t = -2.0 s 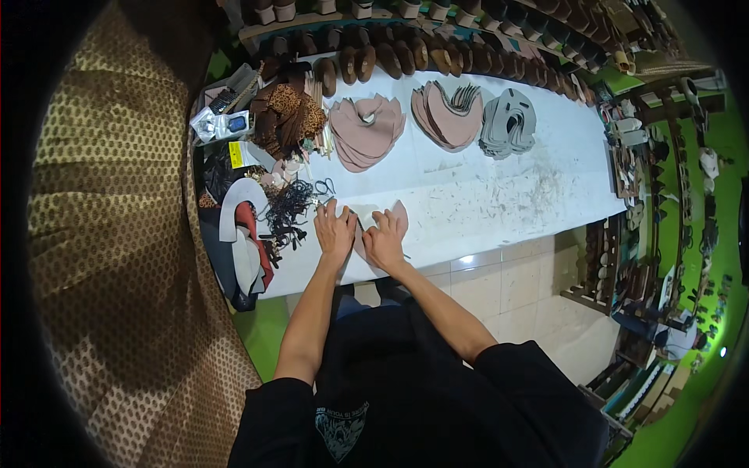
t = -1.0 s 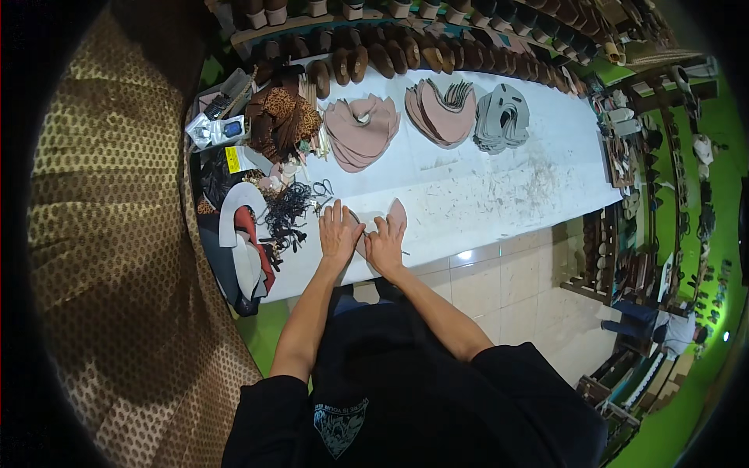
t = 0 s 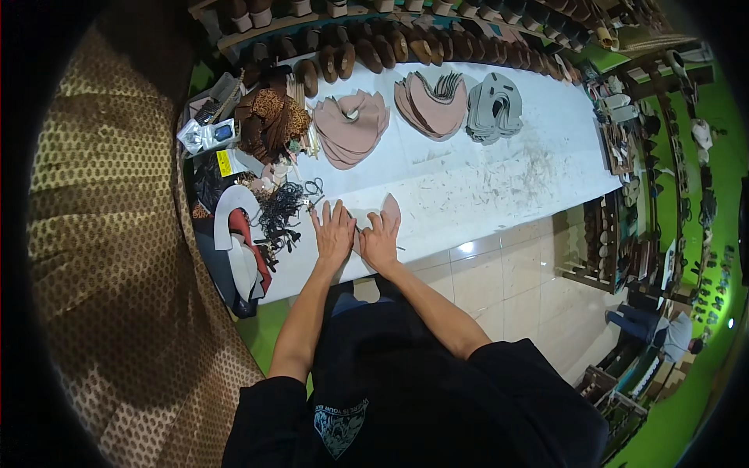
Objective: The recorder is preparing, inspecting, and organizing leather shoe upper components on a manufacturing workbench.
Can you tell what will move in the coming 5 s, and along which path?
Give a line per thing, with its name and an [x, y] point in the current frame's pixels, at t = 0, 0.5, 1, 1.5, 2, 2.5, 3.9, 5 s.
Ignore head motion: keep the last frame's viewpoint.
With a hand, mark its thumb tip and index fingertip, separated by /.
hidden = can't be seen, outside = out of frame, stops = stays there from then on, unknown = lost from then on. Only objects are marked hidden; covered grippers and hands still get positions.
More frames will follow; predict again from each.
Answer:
pink leather shoe upper with black trim: [357, 245] [358, 247] [363, 246] [368, 247] [375, 247] [378, 244] [384, 235] [385, 238]
left hand: [354, 221]/[343, 208] [356, 228]/[341, 206] [356, 228]/[341, 205] [364, 234]/[363, 231] [364, 234]/[366, 233] [367, 232]/[367, 228] [380, 230]/[382, 219] [385, 230]/[385, 215]
right hand: [361, 235]/[365, 234] [360, 235]/[366, 234] [371, 233]/[376, 232] [369, 231]/[375, 227] [383, 232]/[387, 231] [383, 226]/[386, 224] [387, 214]/[387, 209] [383, 204]/[382, 201]

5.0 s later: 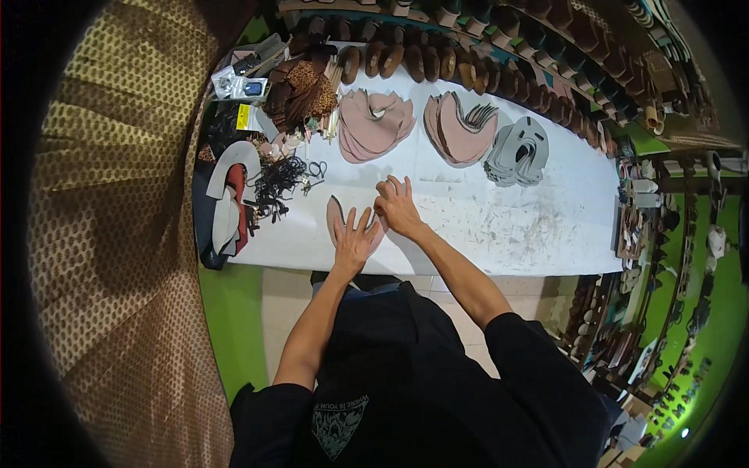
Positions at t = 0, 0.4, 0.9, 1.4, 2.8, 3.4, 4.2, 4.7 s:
pink leather shoe upper with black trim: [369, 243] [371, 242] [369, 242] [362, 243] [353, 241] [403, 209] [364, 130] [370, 135]
left hand: [371, 235]/[377, 221] [372, 236]/[376, 221] [371, 236]/[374, 217] [360, 249]/[359, 222] [332, 228]/[328, 206] [374, 192]/[371, 190] [370, 157]/[368, 150] [353, 150]/[351, 143]
right hand: [379, 209]/[379, 207] [380, 208]/[383, 204] [382, 206]/[386, 202] [387, 203]/[407, 171] [386, 226]/[396, 224] [438, 206]/[441, 205] [438, 159]/[440, 152] [402, 126]/[401, 109]

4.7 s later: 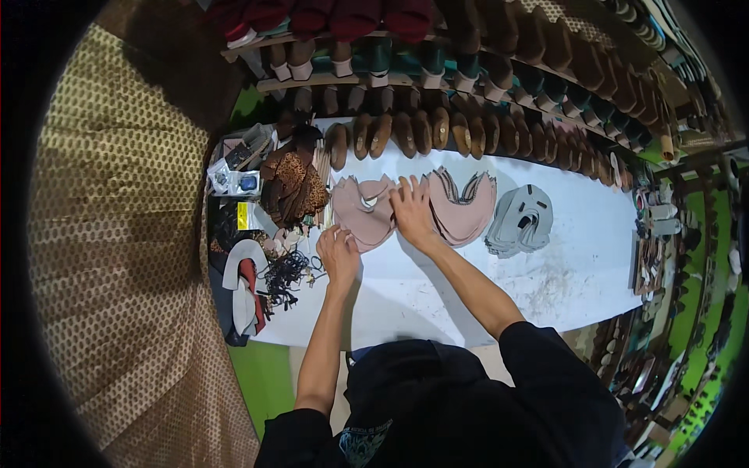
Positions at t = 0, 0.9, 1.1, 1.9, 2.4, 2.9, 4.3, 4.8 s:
left hand: [350, 241]/[349, 233] [335, 220]/[330, 202] [335, 211]/[333, 195] [363, 232]/[331, 210] [364, 232]/[332, 207] [361, 188]/[345, 162] [360, 335]/[358, 331] [315, 314]/[313, 308]
right hand: [398, 209]/[393, 193] [388, 240]/[384, 235] [391, 225]/[390, 219] [371, 216]/[372, 210] [371, 147]/[368, 138] [380, 163]/[375, 156] [371, 339]/[378, 335] [345, 317]/[348, 313]

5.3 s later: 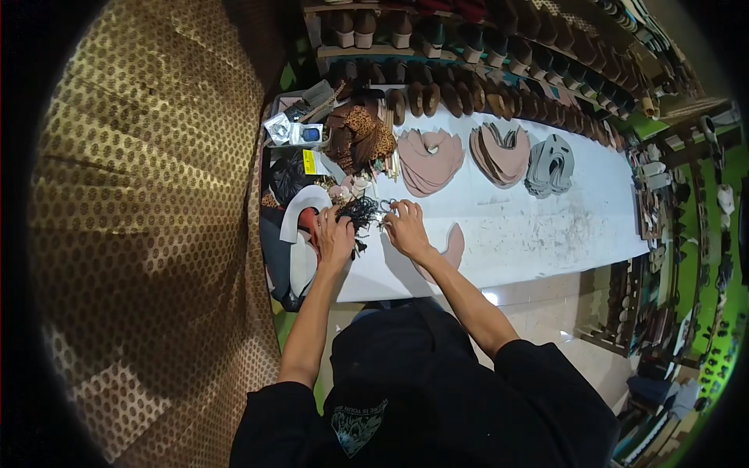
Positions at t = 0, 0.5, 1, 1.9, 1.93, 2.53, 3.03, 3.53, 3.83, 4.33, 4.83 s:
thin black cord: hidden hidden hidden hidden hidden hidden [368, 180] [390, 200] [416, 212] [459, 214] [483, 236]
left hand: [350, 225]/[347, 220] [343, 223]/[340, 217] [344, 207]/[343, 196] [338, 210]/[336, 207] [337, 208]/[335, 206] [335, 192]/[335, 184] [366, 182]/[363, 179] [381, 208]/[373, 209] [387, 225]/[383, 222] [421, 220]/[412, 216] [455, 244]/[453, 241]
right hand: [388, 227]/[388, 220] [368, 206]/[364, 198] [360, 206]/[359, 199] [366, 174]/[369, 167] [366, 175]/[369, 168] [364, 179]/[366, 172] [373, 179]/[378, 172] [412, 200]/[409, 193] [447, 204]/[446, 198] [496, 216]/[497, 216] [506, 236]/[510, 228]

